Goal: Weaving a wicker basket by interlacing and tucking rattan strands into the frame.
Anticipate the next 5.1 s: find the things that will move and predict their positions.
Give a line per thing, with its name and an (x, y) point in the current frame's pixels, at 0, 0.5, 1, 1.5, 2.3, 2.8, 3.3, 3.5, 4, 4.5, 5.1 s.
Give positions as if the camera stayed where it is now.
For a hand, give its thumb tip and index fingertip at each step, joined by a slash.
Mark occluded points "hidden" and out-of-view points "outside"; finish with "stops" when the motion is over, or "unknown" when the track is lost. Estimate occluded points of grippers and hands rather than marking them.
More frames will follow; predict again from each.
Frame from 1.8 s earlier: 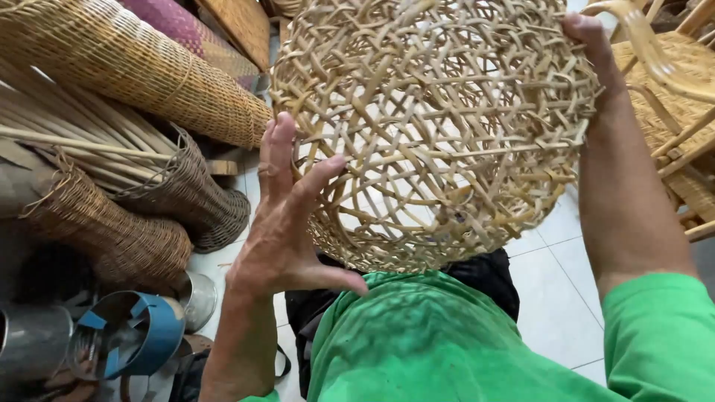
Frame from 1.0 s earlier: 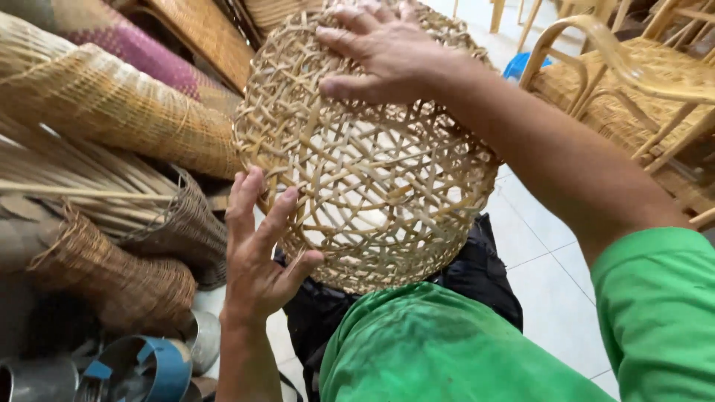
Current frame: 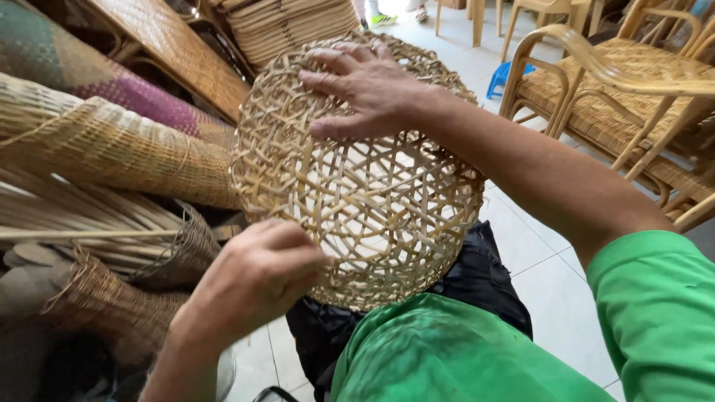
left hand: (330, 273)/(324, 267) (316, 265)/(322, 265) (309, 271)/(326, 259) (318, 265)/(324, 264) (324, 260)/(319, 246) (320, 260)/(324, 247) (300, 263)/(308, 243) (303, 271)/(312, 241) (314, 260)/(316, 255) (319, 270)/(314, 255) (314, 267)/(323, 252)

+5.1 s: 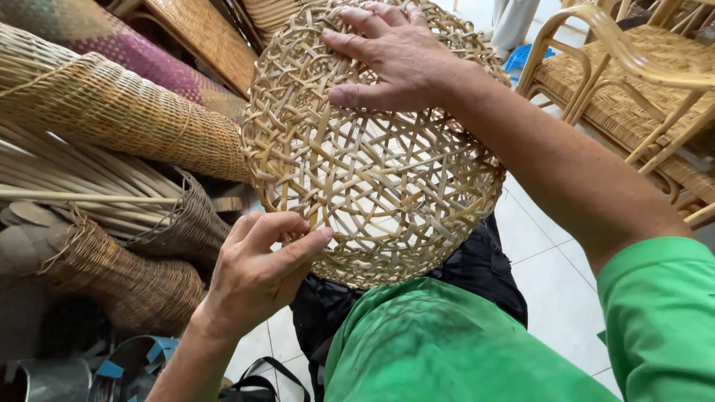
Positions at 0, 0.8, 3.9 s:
left hand: (317, 247)/(328, 233) (329, 276)/(321, 241) (347, 339)/(356, 341)

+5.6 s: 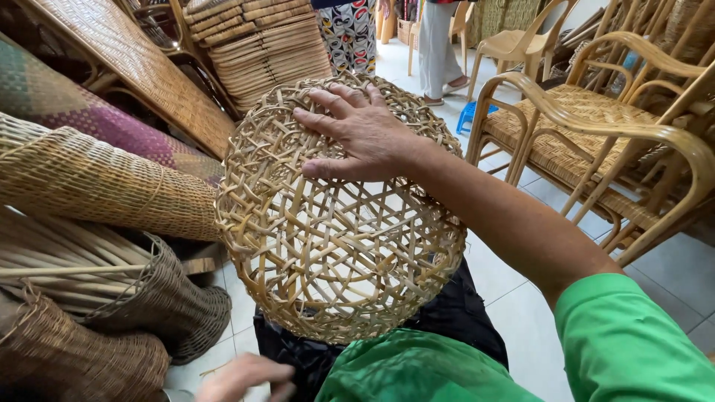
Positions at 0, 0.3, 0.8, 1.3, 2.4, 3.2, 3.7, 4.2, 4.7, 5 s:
round open-weave rattan basket: (341, 208) (346, 207) (347, 208) (342, 210) (316, 212) (321, 212) (338, 206) (357, 196) stops
left hand: (293, 385)/(293, 373) (265, 325)/(195, 232) (274, 273)/(270, 230) (272, 252)/(266, 210) (253, 241)/(252, 211) (260, 239)/(260, 210) (265, 234)/(261, 203) (273, 235)/(273, 208) (274, 240)/(274, 209) (272, 241)/(272, 210)
right hand: (307, 167)/(291, 112) (314, 174)/(298, 112) (314, 180)/(299, 117) (303, 171)/(300, 114) (292, 162)/(281, 110) (301, 159)/(290, 110) (297, 165)/(296, 116) (312, 156)/(301, 109) stops

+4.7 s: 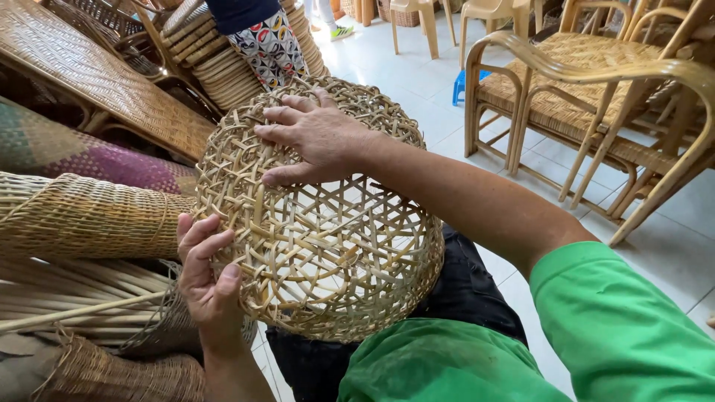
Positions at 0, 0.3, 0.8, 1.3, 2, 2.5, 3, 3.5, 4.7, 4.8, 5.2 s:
round open-weave rattan basket: (320, 208) (315, 210) (311, 216) (307, 219) (288, 227) (299, 230) (305, 233) (306, 232) (312, 236) stops
left hand: (237, 272)/(233, 240) (236, 272)/(231, 241) (234, 271)/(229, 241) (232, 271)/(226, 242) (230, 311)/(221, 282) (237, 321)/(229, 290) stops
right hand: (264, 179)/(252, 128) (264, 179)/(251, 129) (262, 180)/(248, 129) (258, 180)/(242, 128) (340, 240)/(304, 182) (352, 250)/(319, 189) (351, 253)/(319, 189) (351, 252)/(322, 191) stops

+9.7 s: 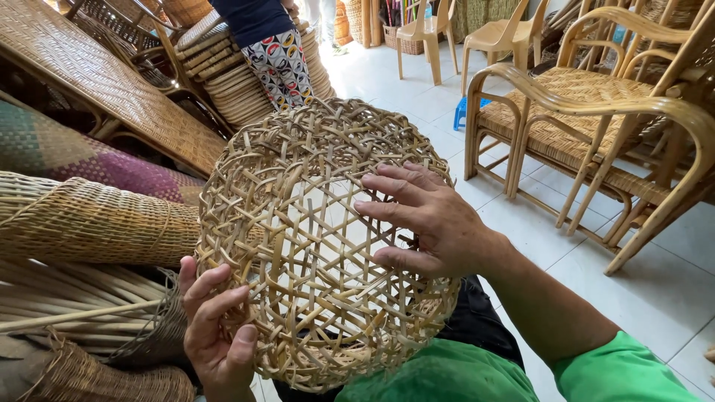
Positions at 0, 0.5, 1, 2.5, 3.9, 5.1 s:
round open-weave rattan basket: (328, 243) (328, 245) (326, 244) (298, 246) (287, 254) (227, 300)
left hand: (251, 329)/(246, 296) (250, 329)/(245, 297) (250, 327)/(243, 297) (180, 294)/(156, 232) (367, 314)/(371, 255) outside/(316, 367)
right hand: (374, 261)/(354, 211) (374, 263)/(355, 211) (373, 261)/(353, 211) (427, 175)/(389, 146) (311, 197)/(288, 162) (227, 199)/(198, 191)

